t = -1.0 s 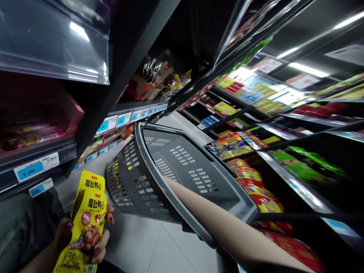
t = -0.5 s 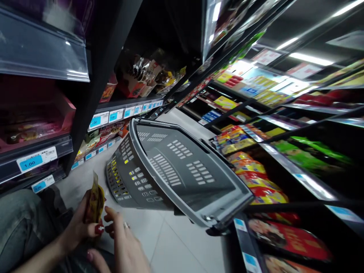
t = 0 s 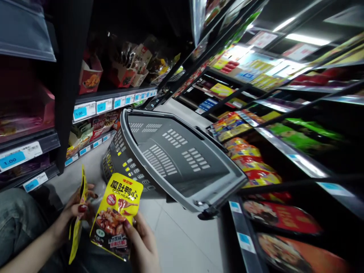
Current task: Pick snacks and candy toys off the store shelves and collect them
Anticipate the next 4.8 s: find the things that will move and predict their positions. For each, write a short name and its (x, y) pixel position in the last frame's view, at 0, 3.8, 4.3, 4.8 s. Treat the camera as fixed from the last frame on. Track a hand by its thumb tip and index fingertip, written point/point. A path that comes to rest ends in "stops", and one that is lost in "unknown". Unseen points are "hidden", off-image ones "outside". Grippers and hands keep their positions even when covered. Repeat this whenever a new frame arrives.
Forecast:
bunch of yellow snack packets: (78, 215) (84, 215) (86, 219) (75, 209)
yellow and black duck heart snack packet: (117, 215) hidden hidden (107, 203)
left hand: (86, 207)/(92, 186) (67, 208)/(107, 203) (66, 221)/(113, 205) (67, 223)/(88, 214)

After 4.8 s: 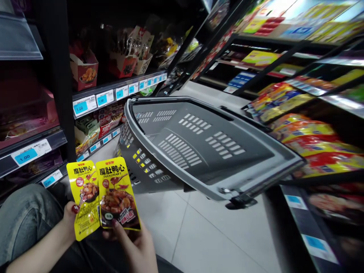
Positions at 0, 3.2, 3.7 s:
bunch of yellow snack packets: (84, 199) (108, 197) (114, 199)
yellow and black duck heart snack packet: (117, 195) (110, 197) (115, 199)
left hand: (78, 212)/(96, 204) (110, 198)/(110, 188) (107, 197)/(110, 195)
right hand: (114, 216)/(114, 214) (116, 207)/(116, 208) (124, 208)/(121, 214)

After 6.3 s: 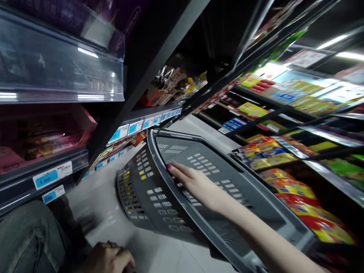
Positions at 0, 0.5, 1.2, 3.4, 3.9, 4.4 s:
gray plastic shopping basket: (196, 193) (198, 193) (230, 241) (240, 231) stops
display box of green snack packets: hidden hidden hidden (120, 156) (130, 236) (140, 264)
left hand: (126, 272)/(131, 267) outside outside (111, 261)/(110, 250) (99, 226)/(118, 217) (103, 220)/(128, 232)
right hand: (165, 166)/(162, 170) outside/(245, 270) (224, 246)/(228, 231) (126, 159)/(128, 162) (142, 255)/(132, 250) outside

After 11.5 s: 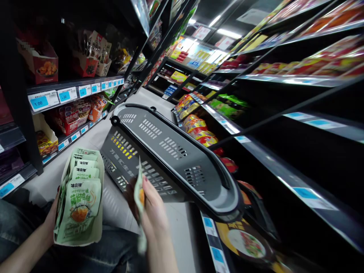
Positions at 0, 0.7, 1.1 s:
green chicken snack packet: (140, 203) (178, 218) (133, 196)
right hand: (140, 179)/(139, 180) (149, 184)/(152, 194) (151, 179)/(148, 186)

